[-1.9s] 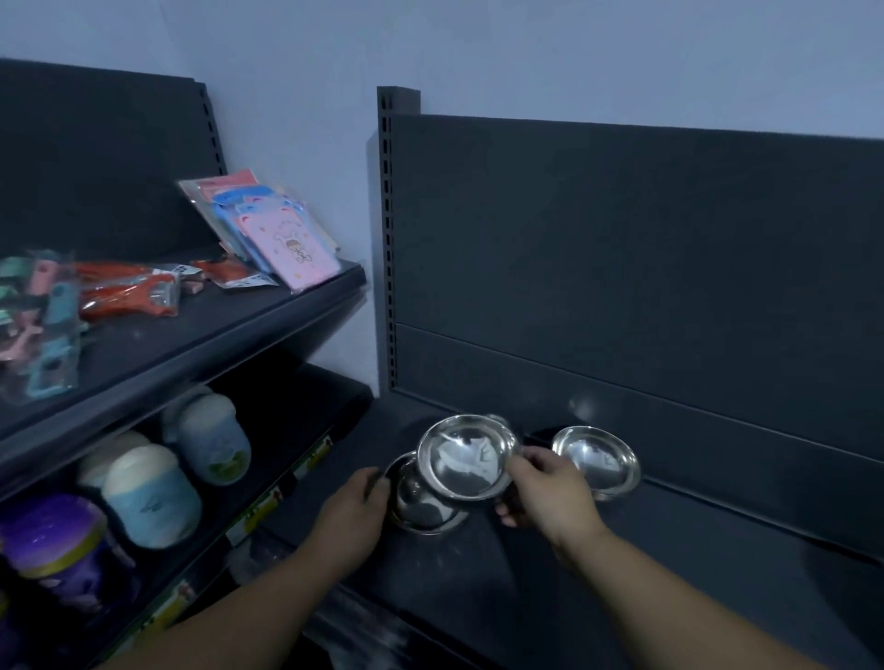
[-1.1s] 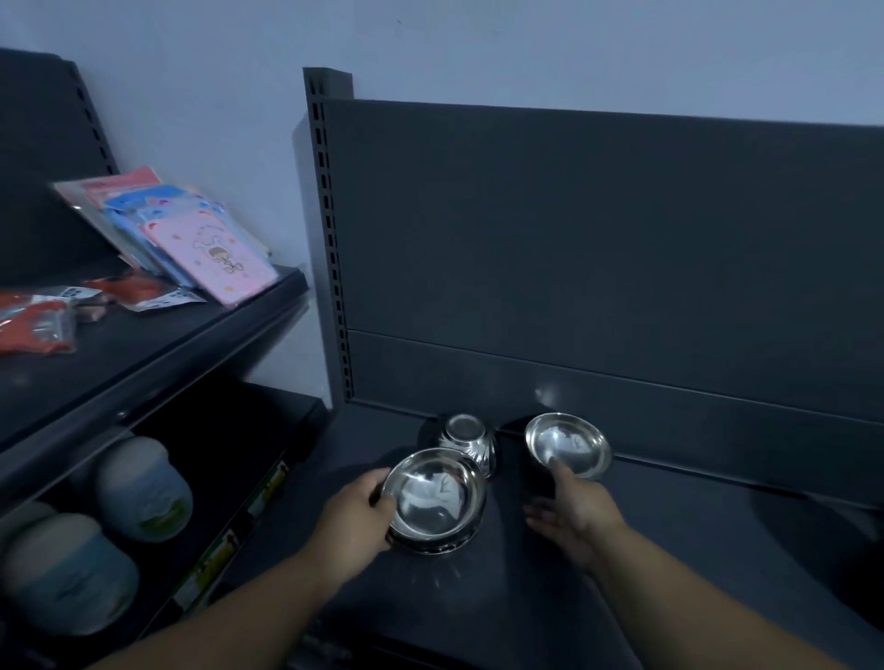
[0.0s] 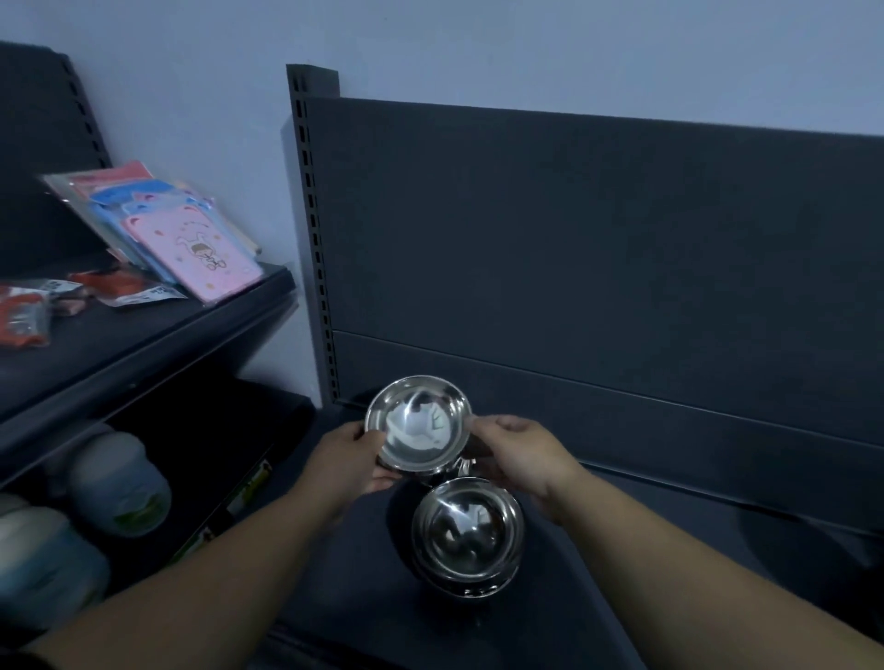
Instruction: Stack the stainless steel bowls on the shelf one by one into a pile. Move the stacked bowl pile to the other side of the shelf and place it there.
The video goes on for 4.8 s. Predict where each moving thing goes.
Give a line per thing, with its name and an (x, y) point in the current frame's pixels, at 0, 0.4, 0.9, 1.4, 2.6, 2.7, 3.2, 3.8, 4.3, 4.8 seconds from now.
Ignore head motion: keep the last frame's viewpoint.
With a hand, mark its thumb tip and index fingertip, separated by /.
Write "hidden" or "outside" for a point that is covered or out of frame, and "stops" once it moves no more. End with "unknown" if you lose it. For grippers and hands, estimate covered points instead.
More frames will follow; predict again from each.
stack of steel bowls: (468, 544) (468, 544) (468, 544) (468, 544) (468, 544) (468, 544) (468, 544) (468, 544) (468, 545) outside
stainless steel bowl: (418, 423) (366, 433) (344, 439) (375, 435) (464, 530) (464, 530) hidden hidden hidden hidden
stainless steel bowl: (459, 468) (437, 441) (423, 447) (469, 398) (486, 463) (481, 457) (471, 486) (469, 502) (462, 516) outside
left hand: (383, 433)/(393, 431) (339, 454)/(348, 453) (318, 463)/(327, 454) (349, 447)/(355, 440) (449, 418)/(464, 402) (438, 412)/(446, 417) (430, 472)/(428, 473) (423, 475)/(434, 466) (450, 526)/(440, 469) outside/(623, 640)
right hand: (462, 420)/(458, 434) (428, 467)/(444, 415) (414, 486)/(430, 419) (454, 422)/(499, 359) (521, 405)/(489, 464) (521, 404)/(485, 458) (507, 465)/(497, 449) (517, 467)/(527, 511) (494, 517)/(495, 494) outside

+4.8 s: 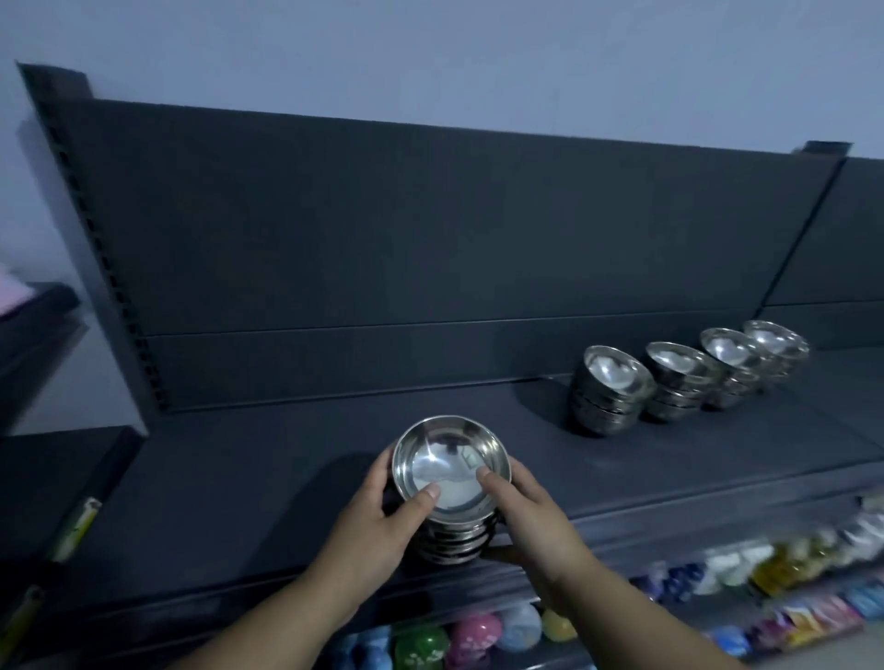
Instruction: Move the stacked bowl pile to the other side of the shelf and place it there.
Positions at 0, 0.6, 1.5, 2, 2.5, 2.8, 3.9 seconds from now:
stack of steel bowls: (452, 495) outside outside outside outside outside outside
stainless steel bowl: (452, 468) outside outside outside outside outside outside
left hand: (438, 483)/(416, 435) outside outside outside outside outside outside
right hand: (480, 468)/(472, 455) outside outside outside outside outside outside

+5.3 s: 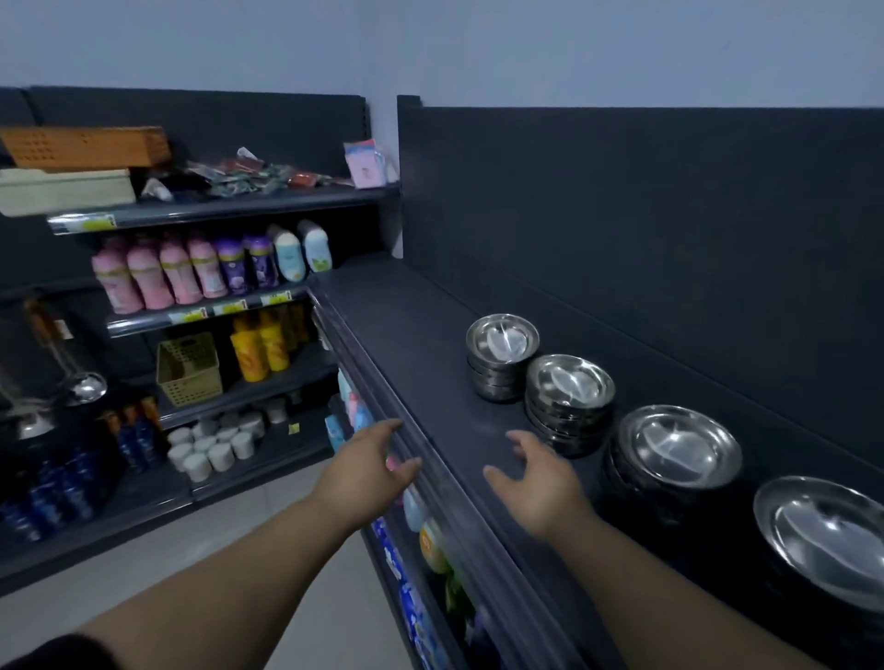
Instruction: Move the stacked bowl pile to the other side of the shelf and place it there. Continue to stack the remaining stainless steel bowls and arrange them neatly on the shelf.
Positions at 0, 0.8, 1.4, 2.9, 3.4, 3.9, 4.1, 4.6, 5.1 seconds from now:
stack of steel bowls: (501, 356) (487, 335) (460, 351) hidden hidden hidden hidden hidden hidden
left hand: (421, 456)/(400, 412) (469, 324)/(481, 320) (448, 344)/(460, 337) unknown
right hand: (485, 465)/(507, 429) (463, 371)/(516, 364) (436, 382)/(489, 368) unknown

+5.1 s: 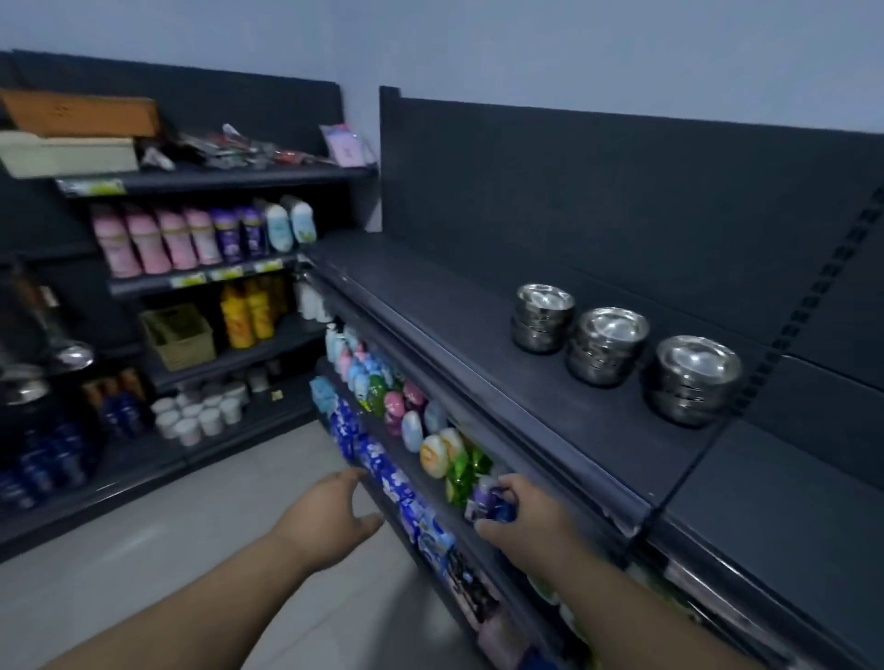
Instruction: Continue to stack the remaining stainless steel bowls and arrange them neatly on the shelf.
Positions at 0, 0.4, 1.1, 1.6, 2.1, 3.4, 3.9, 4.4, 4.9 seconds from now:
stack of steel bowls: (543, 318) (543, 318) (543, 318) (535, 301) (551, 346) outside outside outside outside
left hand: (386, 509)/(368, 464) (433, 381)/(421, 352) (513, 298)/(515, 283) (515, 288)/(529, 288) (530, 337)/(551, 327) outside outside outside outside
right hand: (475, 521)/(493, 482) (493, 381)/(515, 360) (514, 333)/(555, 320) (506, 314)/(548, 319) (533, 365)/(563, 358) outside outside outside outside

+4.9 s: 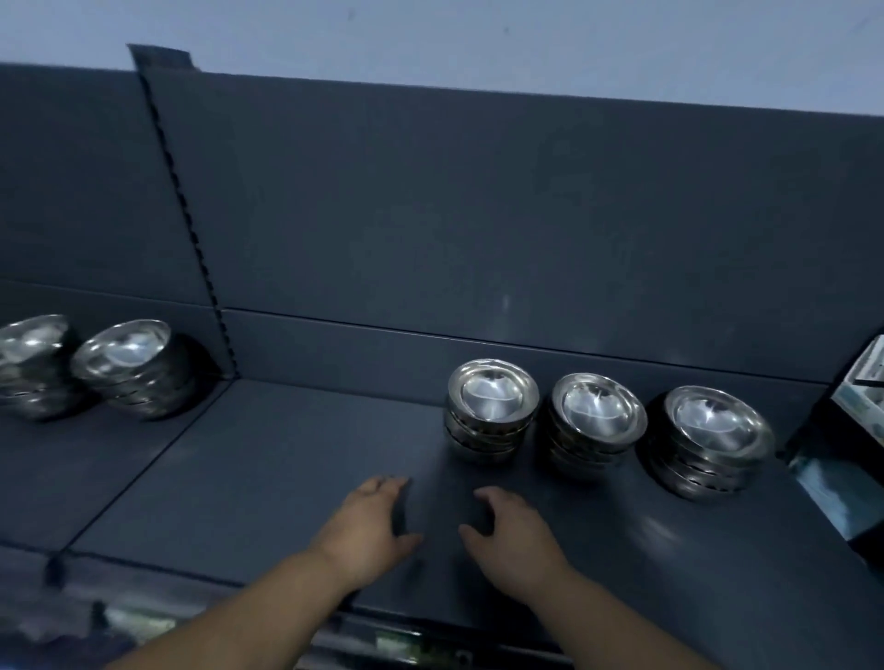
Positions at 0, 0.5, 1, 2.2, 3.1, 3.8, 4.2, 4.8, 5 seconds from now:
stack of steel bowls: (33, 366) (33, 366) (33, 366) (14, 353) outside outside (428, 566) (718, 522) (799, 520)
left hand: (428, 532)/(406, 468) outside outside outside/(16, 344) outside outside (397, 633)/(431, 537) (686, 592)/(681, 511) (769, 597)/(746, 512)
right hand: (456, 527)/(471, 489) outside outside outside/(68, 374) outside outside (428, 602)/(507, 605) (750, 539)/(740, 541) (830, 539)/(807, 541)

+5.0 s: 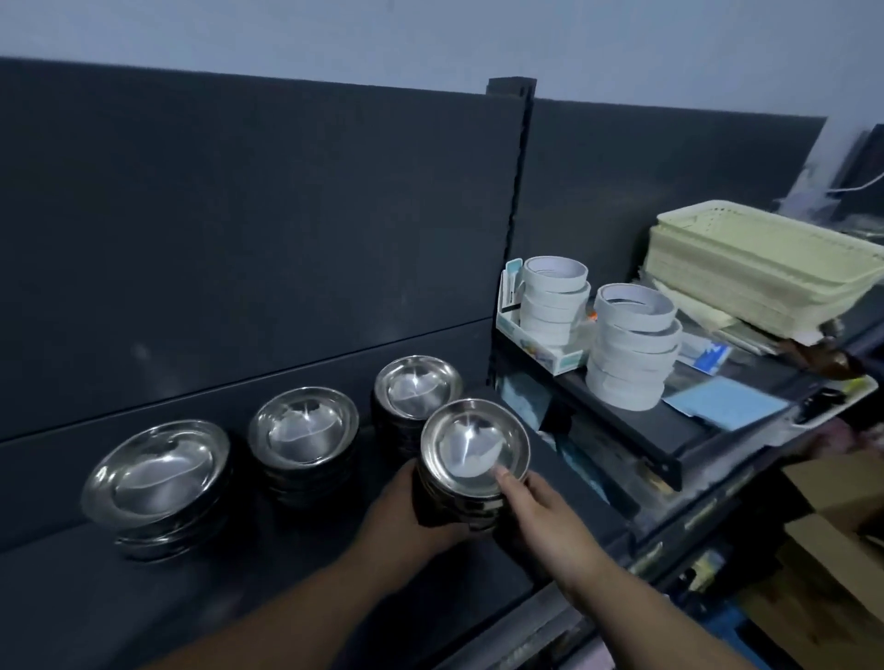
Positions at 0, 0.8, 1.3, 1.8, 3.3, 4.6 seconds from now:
left hand: (476, 538)/(446, 469) outside/(241, 603) unknown
right hand: (497, 463)/(494, 464) (389, 621)/(435, 560) unknown

